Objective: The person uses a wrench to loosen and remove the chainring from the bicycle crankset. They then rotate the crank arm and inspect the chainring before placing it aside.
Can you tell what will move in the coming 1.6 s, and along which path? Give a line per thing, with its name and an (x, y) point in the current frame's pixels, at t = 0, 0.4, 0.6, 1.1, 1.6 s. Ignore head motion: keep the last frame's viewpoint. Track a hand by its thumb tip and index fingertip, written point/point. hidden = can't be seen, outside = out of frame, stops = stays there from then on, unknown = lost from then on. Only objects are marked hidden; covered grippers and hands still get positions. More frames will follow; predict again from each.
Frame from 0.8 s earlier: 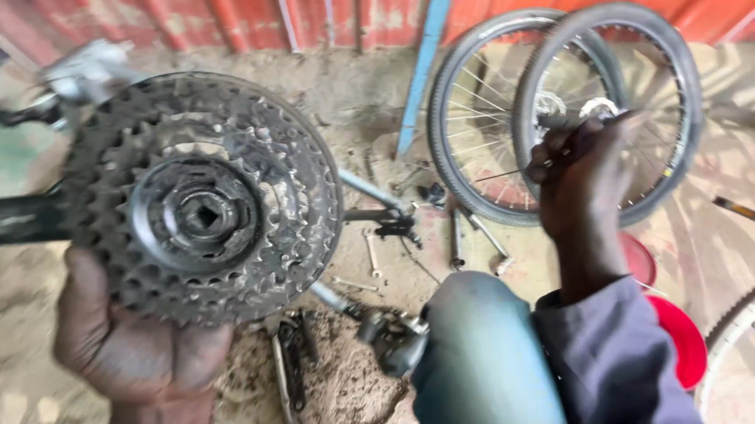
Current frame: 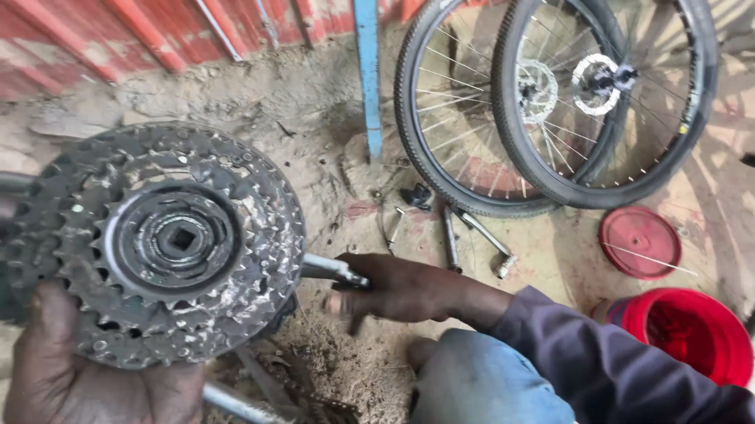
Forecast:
black crankset with chainrings: (165, 241) (113, 207) (193, 240) (329, 236) (400, 249)
grey-blue bicycle frame: (313, 269) (283, 146) (241, 105) (315, 127) (315, 127)
left hand: (56, 297)/(93, 211) (79, 212)/(147, 195) (79, 296)/(104, 222) (297, 277)/(293, 208) (394, 274)/(403, 236)
right hand: (330, 309)/(326, 294) (391, 139)/(392, 146) (396, 60)/(392, 101) (562, 193)/(548, 195) (499, 363)/(513, 351)

